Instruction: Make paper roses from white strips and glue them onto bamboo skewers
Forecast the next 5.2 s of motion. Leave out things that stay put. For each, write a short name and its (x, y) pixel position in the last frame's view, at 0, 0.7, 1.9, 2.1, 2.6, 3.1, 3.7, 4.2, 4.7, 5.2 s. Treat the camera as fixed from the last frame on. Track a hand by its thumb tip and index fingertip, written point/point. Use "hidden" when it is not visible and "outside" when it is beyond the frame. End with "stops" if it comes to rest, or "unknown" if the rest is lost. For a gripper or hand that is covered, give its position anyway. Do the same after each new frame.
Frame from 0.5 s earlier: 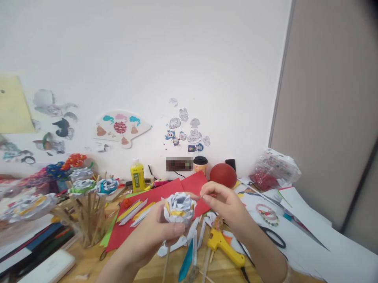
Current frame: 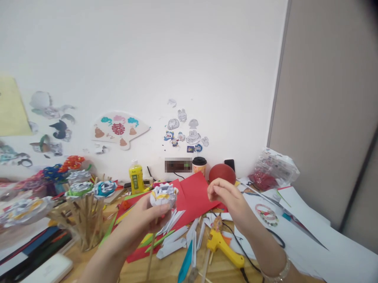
white and yellow paper rose on a bamboo skewer: (164, 197) (177, 215) (186, 240) (191, 244) (202, 249) (193, 240) (187, 241) (190, 246) (188, 243) (171, 230)
left hand: (173, 204)/(169, 202) (187, 241)/(193, 212) (184, 266)/(199, 206) (184, 272)/(199, 209) outside/(201, 203) (191, 274)/(192, 199) (188, 273)/(196, 202) (187, 278)/(200, 204) (185, 282)/(194, 203) (177, 263)/(189, 197)
right hand: (213, 187)/(211, 195) (211, 193)/(211, 202) (200, 199)/(203, 213) (201, 199)/(204, 213) (206, 198)/(203, 211) (204, 198)/(204, 211) (203, 199)/(203, 212) (205, 198)/(205, 212) (204, 198)/(204, 211) (204, 199)/(196, 194)

